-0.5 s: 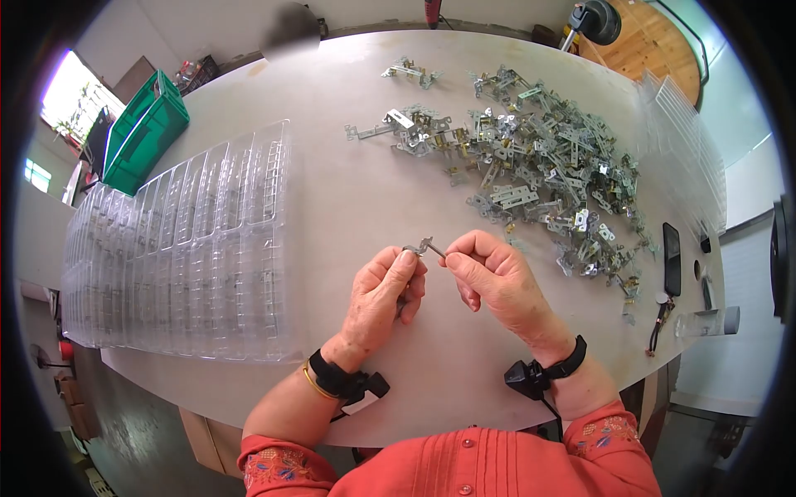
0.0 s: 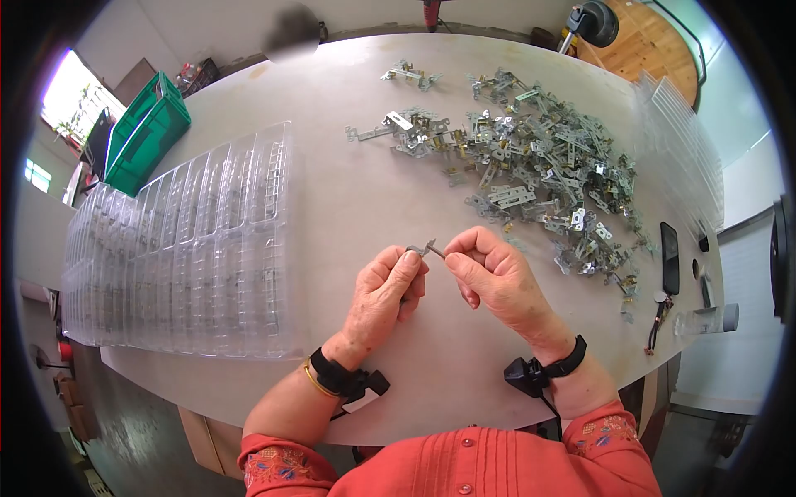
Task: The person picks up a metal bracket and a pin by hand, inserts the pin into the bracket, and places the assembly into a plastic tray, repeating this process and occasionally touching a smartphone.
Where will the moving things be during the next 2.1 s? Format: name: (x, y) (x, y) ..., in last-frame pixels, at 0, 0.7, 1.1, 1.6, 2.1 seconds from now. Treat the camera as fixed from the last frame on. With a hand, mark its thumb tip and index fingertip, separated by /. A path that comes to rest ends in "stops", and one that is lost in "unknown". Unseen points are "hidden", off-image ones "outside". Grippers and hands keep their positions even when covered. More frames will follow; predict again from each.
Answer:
small metal bracket: (418, 252) (429, 267) (420, 255) (424, 255) (435, 269)
thin metal pin: (438, 252) (438, 258) (463, 233) (445, 254) (446, 256)
left hand: (411, 252)/(423, 273) (439, 273)/(435, 285) (413, 255)/(424, 278) (411, 254)/(423, 275) (433, 275)/(432, 286)
right hand: (452, 258)/(450, 258) (453, 261)/(453, 263) (470, 242)/(467, 249) (456, 262)/(454, 267) (473, 260)/(458, 258)

